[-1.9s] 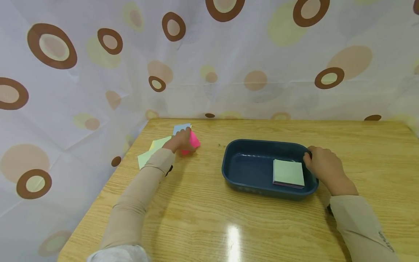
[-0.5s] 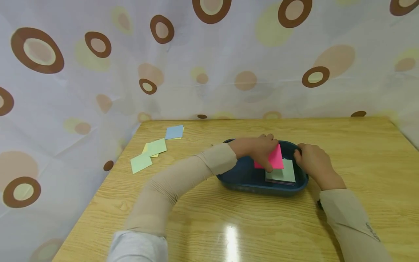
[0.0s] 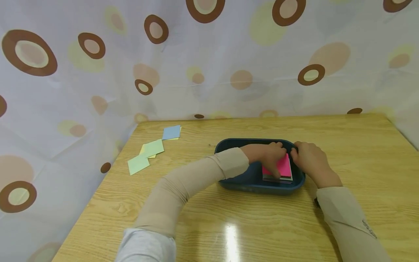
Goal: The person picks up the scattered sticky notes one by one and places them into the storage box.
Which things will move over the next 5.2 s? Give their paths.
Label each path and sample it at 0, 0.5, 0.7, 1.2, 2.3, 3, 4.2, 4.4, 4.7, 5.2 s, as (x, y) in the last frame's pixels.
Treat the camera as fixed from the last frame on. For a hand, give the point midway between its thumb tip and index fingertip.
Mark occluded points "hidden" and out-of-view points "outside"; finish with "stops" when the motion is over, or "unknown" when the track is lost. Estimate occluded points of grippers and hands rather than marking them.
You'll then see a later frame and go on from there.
left hand: (284, 164) (285, 166) (285, 166) (284, 169) (273, 153) (199, 117) (180, 131) (180, 132) (182, 133) (184, 130)

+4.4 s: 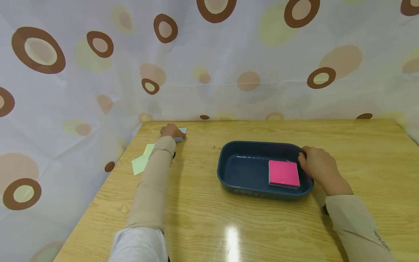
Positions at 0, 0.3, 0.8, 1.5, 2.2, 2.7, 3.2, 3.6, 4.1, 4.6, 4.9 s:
blue sticky note: (179, 135) (180, 137) (179, 134) (216, 127) (271, 154) (282, 168) (285, 171) stops
left hand: (185, 133) (188, 134) (189, 131) (220, 126) (274, 150) (285, 166) (288, 169) stops

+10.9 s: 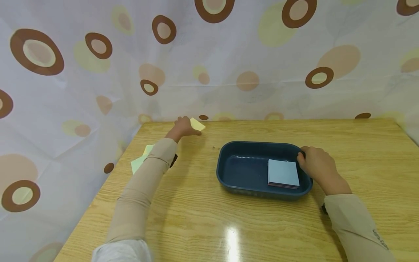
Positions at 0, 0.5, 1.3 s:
yellow sticky note: (195, 125) (226, 125) hidden
left hand: (201, 128) (230, 130) unknown

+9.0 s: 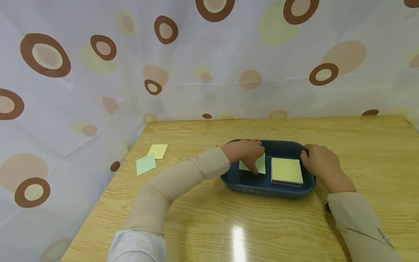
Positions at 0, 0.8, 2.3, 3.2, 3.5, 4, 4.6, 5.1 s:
light green sticky note: (253, 163) (259, 170) stops
light green sticky note: (146, 164) (146, 164) hidden (145, 164) (145, 165) (145, 163) (148, 160) (163, 150)
left hand: (263, 162) (269, 170) (205, 135) (159, 158) (158, 159) (157, 159) (159, 154) (175, 147)

